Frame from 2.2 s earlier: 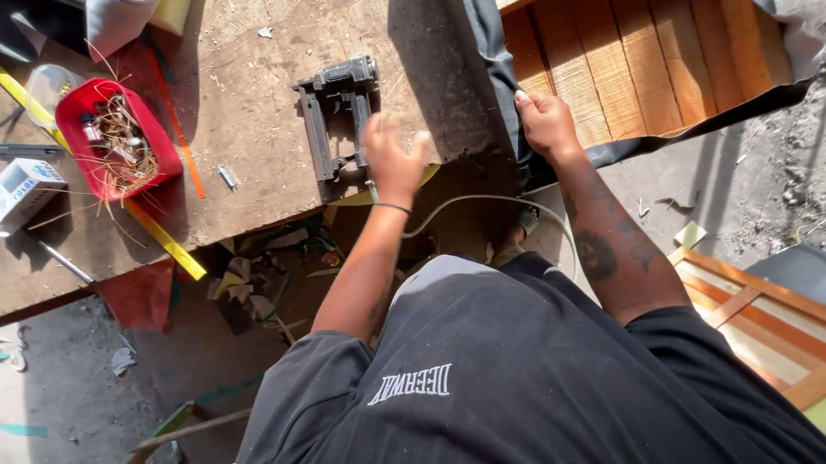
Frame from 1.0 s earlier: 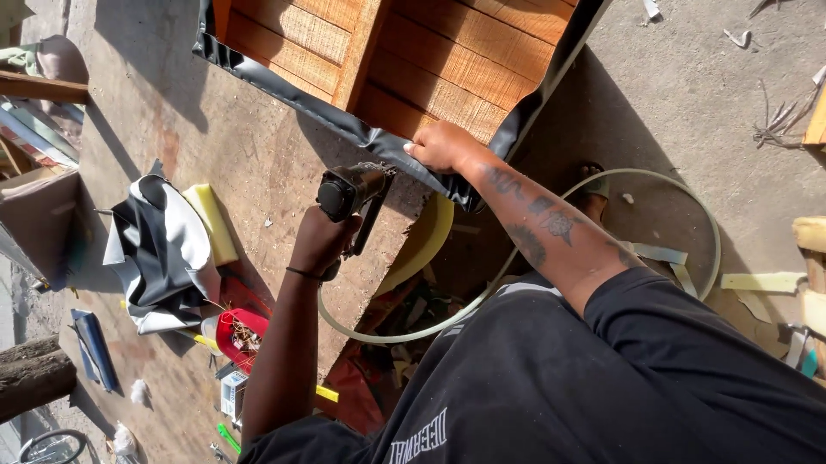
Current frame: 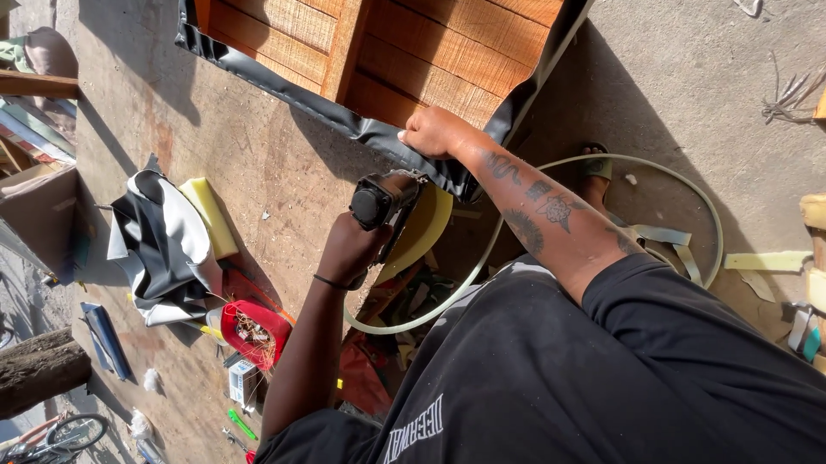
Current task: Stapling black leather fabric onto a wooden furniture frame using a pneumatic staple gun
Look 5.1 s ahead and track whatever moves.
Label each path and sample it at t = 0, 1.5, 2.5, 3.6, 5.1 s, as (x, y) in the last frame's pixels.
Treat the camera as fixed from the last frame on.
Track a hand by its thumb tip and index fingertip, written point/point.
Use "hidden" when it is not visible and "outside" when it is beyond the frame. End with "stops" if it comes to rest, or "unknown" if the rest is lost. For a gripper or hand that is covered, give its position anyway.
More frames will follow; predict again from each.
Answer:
pneumatic staple gun: (385, 209) (319, 167) (336, 173) (344, 178) (313, 216)
wooden frame with black leather cover: (385, 58) (423, 29) (427, 44) (424, 47) (335, 41)
left hand: (388, 230)/(380, 243) (327, 189)/(316, 200) (335, 193)/(320, 182) (348, 199)/(339, 210) (360, 200)/(343, 175)
right hand: (404, 143)/(411, 148) (367, 122)/(387, 130) (369, 124)/(387, 134) (371, 121)/(391, 129) (445, 202)/(469, 191)

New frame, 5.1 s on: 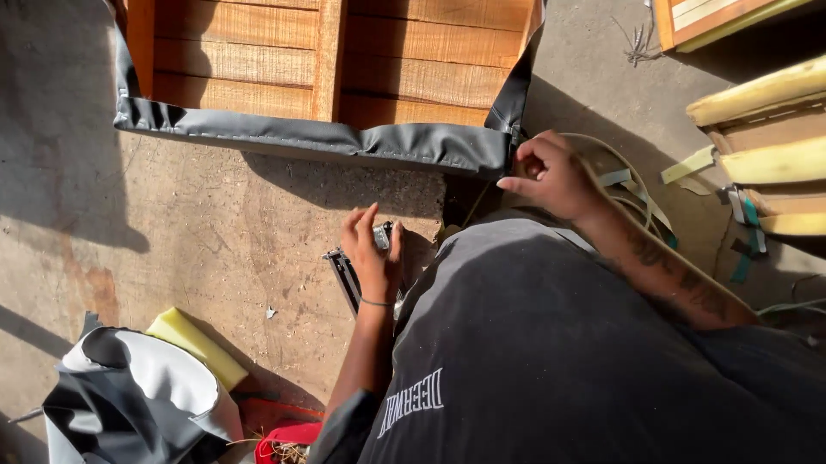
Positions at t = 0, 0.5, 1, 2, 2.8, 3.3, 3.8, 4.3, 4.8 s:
pneumatic staple gun: (359, 264) (385, 289) (385, 289) (435, 268) (536, 192) (523, 212) (513, 210) (495, 242) (418, 359)
wooden frame with black leather cover: (329, 71) (325, 56) (327, 73) (368, 96) (382, 97) (385, 96) (384, 92) (390, 89) (429, 47)
left hand: (401, 225)/(377, 205) (459, 153)/(483, 137) (484, 151)/(479, 150) (441, 271)/(439, 287) (526, 224)/(525, 241) (517, 236)/(513, 251) (508, 242)/(511, 256) (494, 265)/(501, 280) (429, 349)/(421, 350)
right hand: (505, 177)/(525, 155) (512, 165)/(515, 163) (503, 155)/(535, 134) (505, 150)/(516, 135) (504, 154)/(512, 153) (505, 147)/(516, 146) (505, 149)/(512, 148) (508, 142)/(514, 134) (493, 175)/(491, 140)

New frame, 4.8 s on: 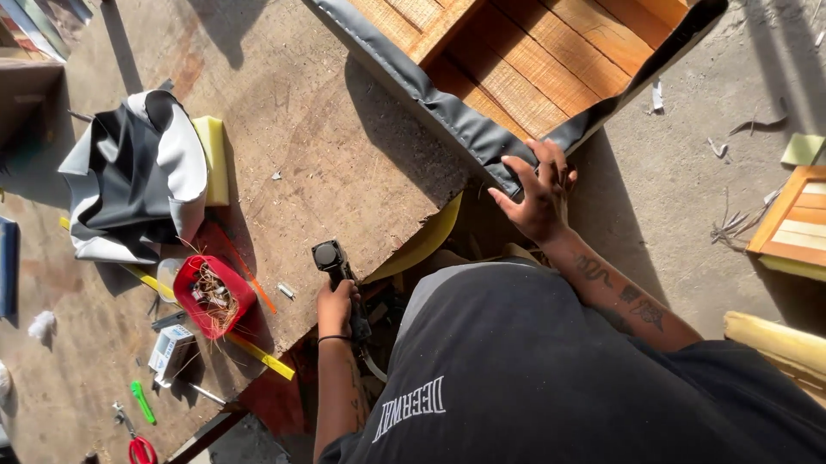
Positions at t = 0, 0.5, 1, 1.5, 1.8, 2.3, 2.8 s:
pneumatic staple gun: (338, 277) (275, 278) (291, 250) (383, 192) (410, 158) (420, 143) (415, 122)
wooden frame with black leather cover: (516, 62) (508, 59) (508, 68) (531, 54) (526, 52) (530, 35) (532, 57)
left hand: (353, 281)/(349, 280) (305, 287)/(306, 290) (325, 267)/(322, 265) (397, 217)/(397, 219) (409, 189)/(405, 194) (426, 178)/(412, 182) (417, 166)/(409, 169)
right hand: (492, 191)/(507, 161) (534, 151)/(542, 120) (440, 115)/(459, 113) (442, 119)/(457, 118) (442, 122)/(456, 121) (464, 100)/(454, 98) (478, 83)/(472, 71)

